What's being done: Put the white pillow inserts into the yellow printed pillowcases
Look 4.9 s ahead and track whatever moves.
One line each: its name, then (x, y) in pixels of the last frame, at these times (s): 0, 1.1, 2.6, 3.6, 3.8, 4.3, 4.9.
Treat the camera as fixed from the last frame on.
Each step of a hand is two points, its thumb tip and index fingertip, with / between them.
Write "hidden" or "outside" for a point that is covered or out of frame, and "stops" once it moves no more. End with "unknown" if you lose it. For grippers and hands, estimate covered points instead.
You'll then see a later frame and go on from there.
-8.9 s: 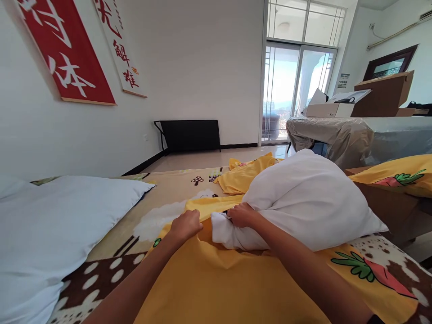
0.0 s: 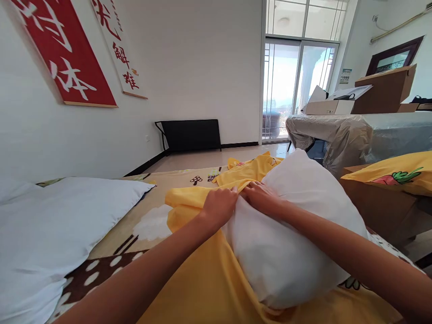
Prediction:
white pillow insert: (297, 234) (285, 196) (269, 192) (273, 193) stops
yellow carrot-print pillowcase: (206, 265) (219, 216) (228, 214) (238, 206) stops
left hand: (228, 200)/(233, 197) (182, 202)/(179, 205) (184, 200)/(183, 199) (207, 202)/(211, 200) (208, 202)/(212, 201) (195, 198)/(196, 199) (207, 200)/(211, 202)
right hand: (247, 197)/(245, 197) (238, 212)/(234, 212) (260, 196)/(262, 196) (213, 202)/(209, 205) (212, 203)/(209, 207) (211, 204)/(210, 210) (211, 211)/(210, 214)

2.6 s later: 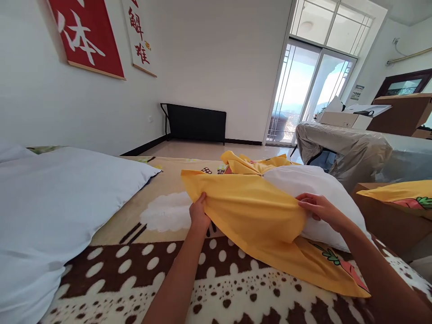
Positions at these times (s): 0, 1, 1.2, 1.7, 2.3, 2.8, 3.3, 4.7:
yellow carrot-print pillowcase: (257, 214) (277, 209) stops
left hand: (206, 193)/(204, 191) (245, 200)/(243, 197) (247, 199)/(246, 199) (231, 193)/(230, 194) (247, 198)/(246, 199) (245, 197)/(243, 203) (246, 200)/(243, 211) (245, 203)/(242, 212)
right hand: (298, 201)/(295, 201) (249, 200)/(245, 203) (248, 201)/(244, 205) (246, 202)/(245, 208) (249, 210)/(249, 214) (251, 207)/(250, 205) (250, 204)/(251, 208) (247, 204)/(249, 204)

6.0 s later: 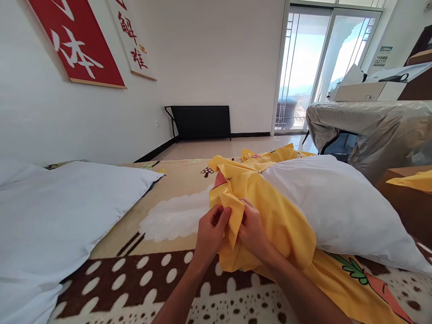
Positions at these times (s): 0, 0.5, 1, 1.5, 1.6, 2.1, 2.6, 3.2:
yellow carrot-print pillowcase: (271, 218) (272, 218) (274, 217) (272, 217) (272, 217) (272, 217) (271, 217) (243, 218)
left hand: (230, 208)/(226, 220) (225, 208)/(224, 218) (222, 211)/(223, 212) (226, 212)/(226, 223) (226, 213)/(225, 220) (230, 215)/(233, 217) (223, 212)/(222, 222) (158, 200)/(159, 203)
right hand: (231, 213)/(231, 218) (235, 210)/(237, 214) (238, 210)/(236, 213) (232, 214)/(234, 217) (233, 210)/(235, 215) (234, 210)/(235, 213) (232, 215)/(228, 212) (242, 202)/(239, 195)

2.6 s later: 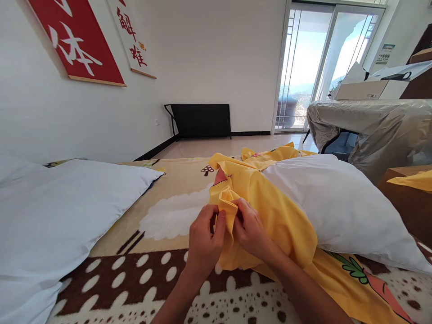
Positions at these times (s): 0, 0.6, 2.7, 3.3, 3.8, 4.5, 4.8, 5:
white pillow insert: (331, 205) (331, 205) (320, 246) (309, 234) (310, 238) (321, 238) (319, 249) (319, 247)
yellow carrot-print pillowcase: (271, 216) (243, 217) (248, 227) (244, 227) (242, 230) (249, 229) (245, 230) (243, 231)
left hand: (222, 211)/(221, 221) (157, 199)/(157, 201) (159, 212)/(160, 210) (170, 207)/(171, 208) (177, 207)/(175, 206) (208, 206)/(216, 214) (213, 213)/(210, 219) (210, 213)/(210, 210)
right hand: (232, 214)/(227, 211) (242, 201)/(238, 194) (252, 204)/(256, 205) (239, 206)/(247, 211) (225, 200)/(232, 198) (246, 189)/(254, 187) (246, 212)/(244, 202) (245, 220)/(244, 211)

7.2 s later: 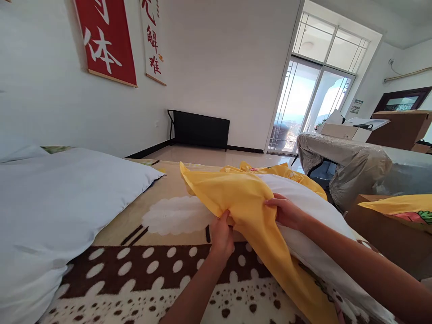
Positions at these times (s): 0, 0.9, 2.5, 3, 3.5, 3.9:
white pillow insert: (311, 234) (280, 239) (324, 205) (307, 223) (324, 230) (328, 244)
yellow carrot-print pillowcase: (250, 212) (217, 211) (226, 188) (228, 205) (235, 208) (242, 217)
left hand: (228, 210)/(229, 205) (188, 206)/(189, 208) (304, 269)/(309, 260) (290, 294)/(301, 275) (178, 216)/(186, 195) (195, 207)/(193, 197)
right hand: (263, 205)/(256, 198) (248, 184)/(257, 183) (317, 159)/(316, 158) (318, 211)/(309, 202) (332, 190)/(327, 187) (317, 217)/(291, 190)

